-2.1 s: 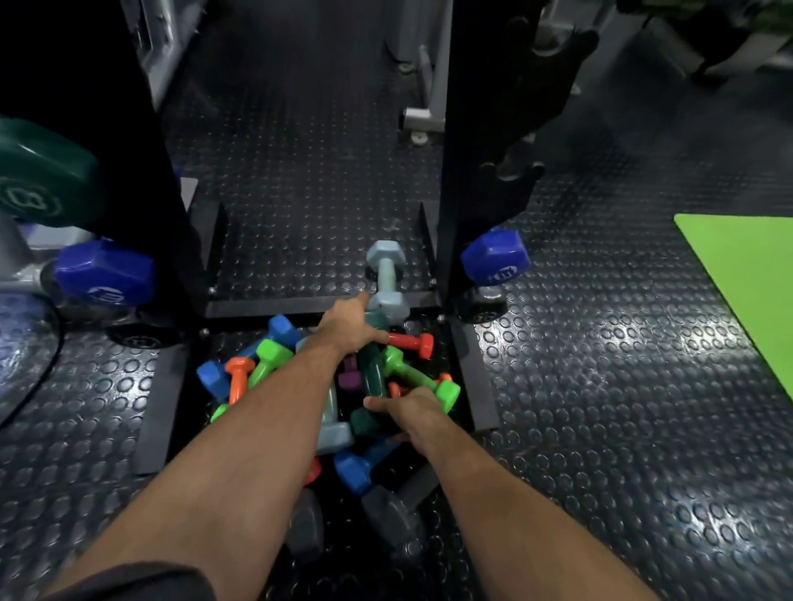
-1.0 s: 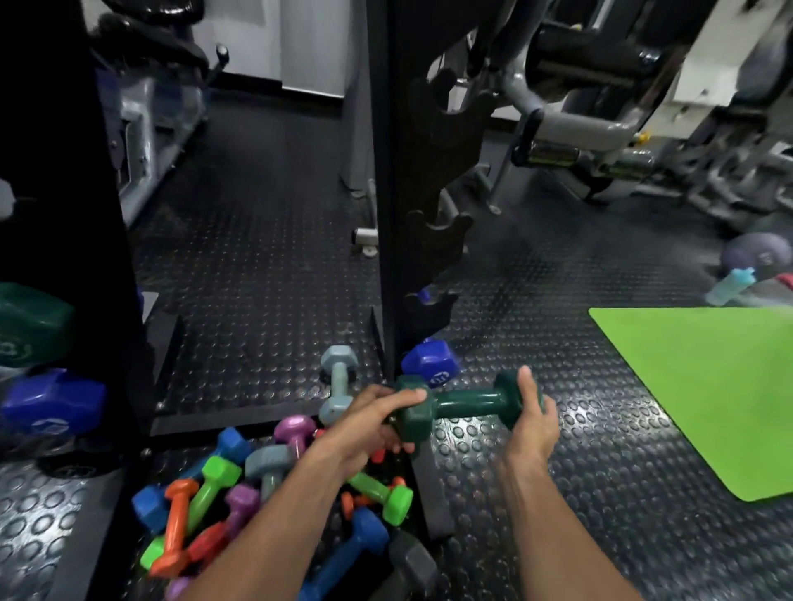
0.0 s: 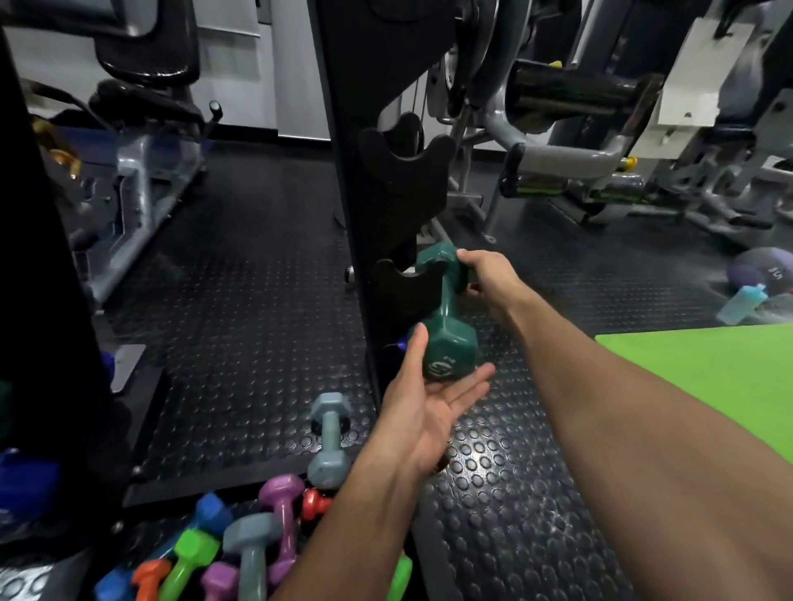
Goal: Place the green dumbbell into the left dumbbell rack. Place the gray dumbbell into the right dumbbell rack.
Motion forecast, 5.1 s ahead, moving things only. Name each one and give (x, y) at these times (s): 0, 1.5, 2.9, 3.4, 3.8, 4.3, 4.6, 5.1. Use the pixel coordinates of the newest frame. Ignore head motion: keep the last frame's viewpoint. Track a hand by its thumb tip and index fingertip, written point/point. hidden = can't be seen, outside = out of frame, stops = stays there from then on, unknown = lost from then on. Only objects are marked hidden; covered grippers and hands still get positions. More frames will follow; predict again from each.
dark green dumbbell: (446, 312) (424, 346) (426, 354) stops
left hand: (433, 329)/(453, 349) (397, 359)/(424, 373) (268, 450)/(258, 465) (192, 503)/(174, 534) (236, 516)/(219, 529) outside outside outside
right hand: (458, 254)/(448, 261) (424, 267)/(408, 265) (418, 484)/(419, 497) (340, 513)/(338, 525) (339, 547)/(345, 555) outside outside outside

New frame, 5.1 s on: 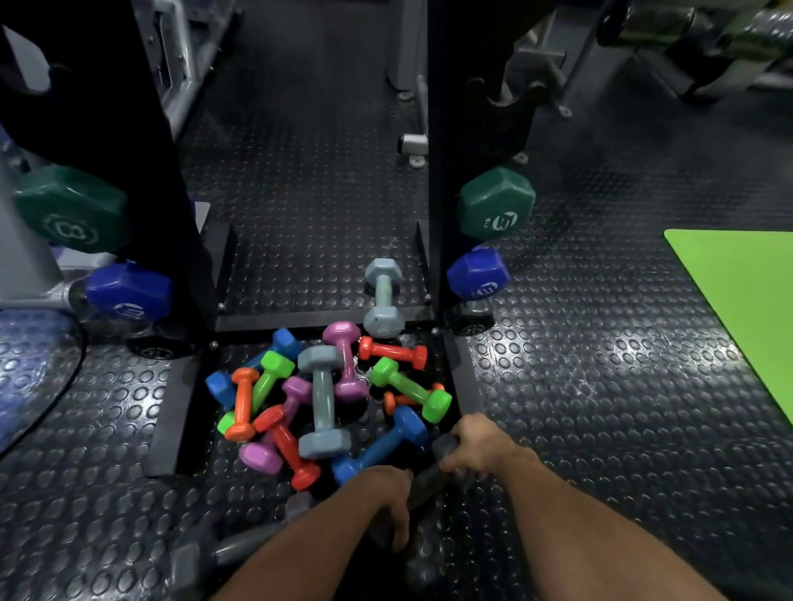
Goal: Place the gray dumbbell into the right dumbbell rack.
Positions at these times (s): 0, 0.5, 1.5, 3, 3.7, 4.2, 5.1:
dark gray dumbbell: (428, 485) (443, 430) (580, 257) (542, 68) (519, 93) (513, 100) (513, 100)
left hand: (390, 548)/(402, 496) (412, 468)/(416, 421) (550, 266)/(506, 273) (510, 27)/(572, 95) (476, 105)/(490, 131) (431, 89)/(450, 142) (283, 344)/(270, 367)
right hand: (448, 470)/(459, 461) (474, 416)/(491, 421) (618, 203)/(630, 221) (556, 4)/outside outside (563, 10)/outside (399, 365)/(394, 370)

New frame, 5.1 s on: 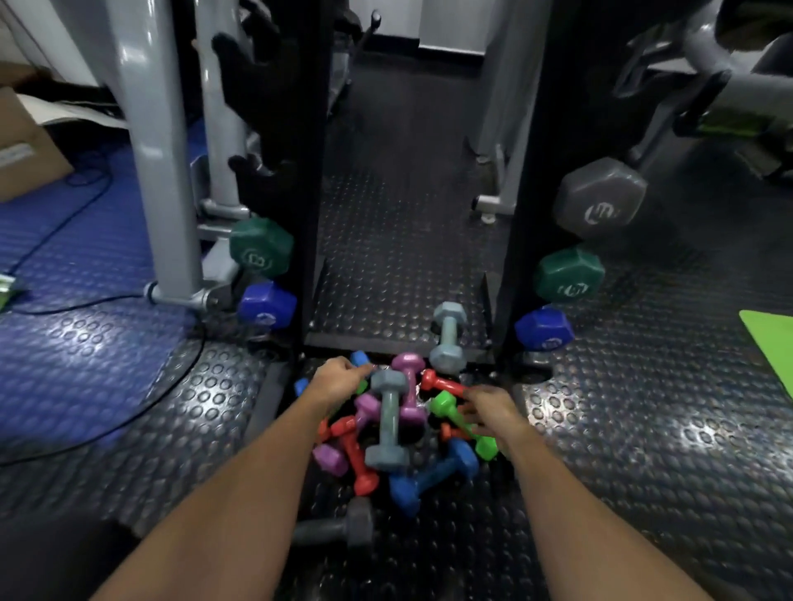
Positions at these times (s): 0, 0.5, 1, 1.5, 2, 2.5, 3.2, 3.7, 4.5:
dark gray dumbbell: (325, 530) (325, 530) (325, 530) (321, 534) (321, 507) (331, 386) (213, 312) (152, 264) (190, 103)
left hand: (372, 363)/(360, 380) (304, 422)/(282, 440) (292, 491)/(280, 503) (290, 512)/(273, 521) (293, 491)/(279, 501) (293, 384)/(286, 394) (150, 277)/(159, 299) (74, 236)/(103, 260) (170, 95)/(174, 132)
right hand: (464, 398)/(460, 401) (377, 463)/(375, 475) (358, 506)/(371, 516) (337, 522)/(355, 516) (343, 500)/(363, 484) (356, 371)/(383, 373) (236, 290)/(260, 295) (183, 216)/(214, 217) (274, 191)/(257, 197)

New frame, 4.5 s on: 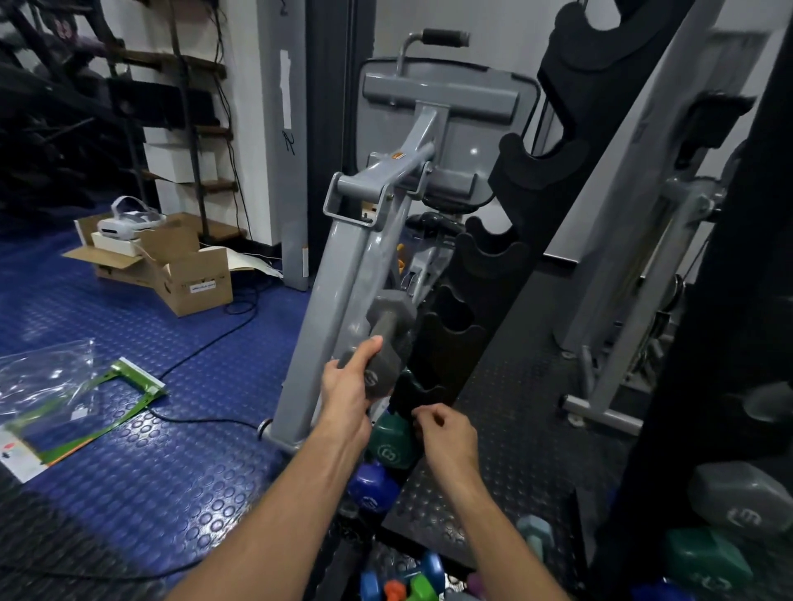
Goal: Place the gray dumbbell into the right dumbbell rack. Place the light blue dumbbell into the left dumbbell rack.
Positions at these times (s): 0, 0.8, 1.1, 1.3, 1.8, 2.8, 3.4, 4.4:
dark gray dumbbell: (385, 337) (415, 367) (412, 368) (428, 390) (420, 391) stops
left hand: (383, 340)/(367, 352) (441, 400)/(411, 339) (439, 401)/(399, 325) (460, 393)/(422, 320) (399, 393)/(387, 381) outside outside outside
right hand: (424, 406)/(410, 410) (457, 432)/(446, 423) (460, 423)/(460, 406) (456, 408)/(461, 382) (464, 453)/(466, 429) (490, 595)/(479, 594) outside outside/(512, 598)

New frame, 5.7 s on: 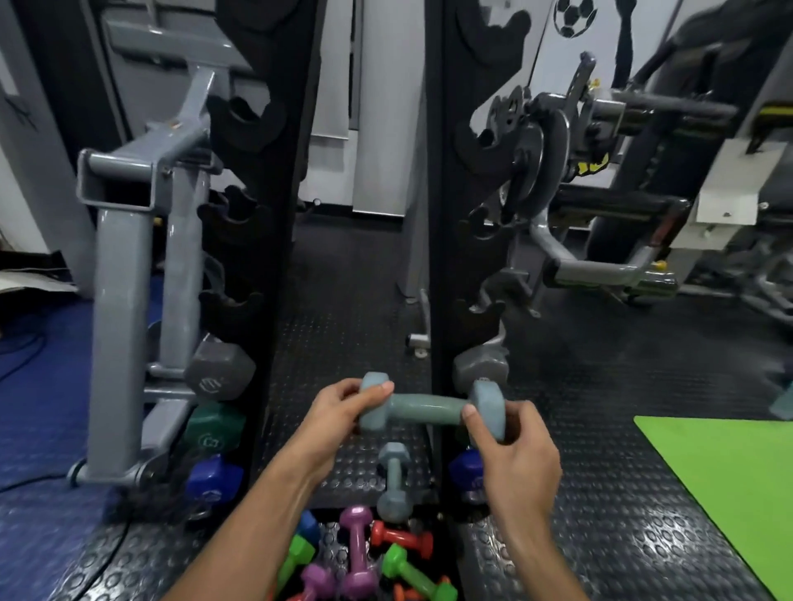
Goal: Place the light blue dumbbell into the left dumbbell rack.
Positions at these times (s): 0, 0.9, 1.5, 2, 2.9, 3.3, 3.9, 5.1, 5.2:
light blue dumbbell: (430, 408) (545, 329) (521, 289) (493, 299) (484, 310) stops
left hand: (396, 388)/(387, 393) (508, 334)/(509, 365) (459, 258)/(445, 248) (457, 258)/(443, 250) (432, 300)/(416, 288) (366, 411)/(352, 405) (355, 468)/(342, 466) (375, 459)/(365, 455) (366, 457)/(356, 456)
right hand: (470, 407)/(490, 416) (541, 323)/(534, 316) (513, 272)/(511, 285) (498, 278)/(495, 273) (525, 281)/(519, 270) (397, 427)/(390, 425) (379, 494)/(403, 494) (381, 495)/(404, 489) (381, 487)/(407, 481)

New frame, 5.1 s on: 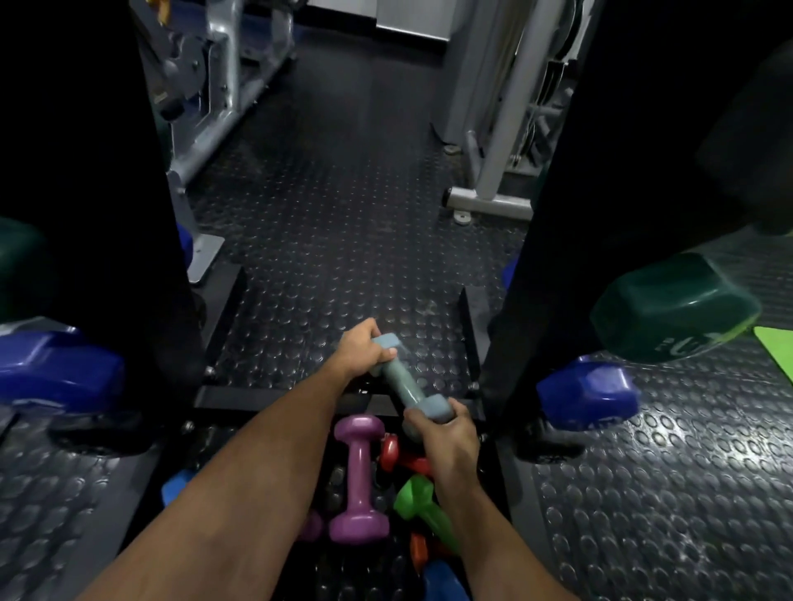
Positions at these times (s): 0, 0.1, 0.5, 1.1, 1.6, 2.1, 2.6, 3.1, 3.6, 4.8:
light blue dumbbell: (406, 382) (400, 376) (375, 336) (330, 285) hidden hidden hidden hidden hidden hidden
left hand: (392, 351)/(378, 344) (380, 347)/(364, 344) (342, 328)/(334, 336) (263, 322)/(299, 341) unknown
right hand: (401, 408)/(434, 399) (402, 397)/(442, 389) (402, 339)/(438, 313) (395, 185)/(409, 172) unknown

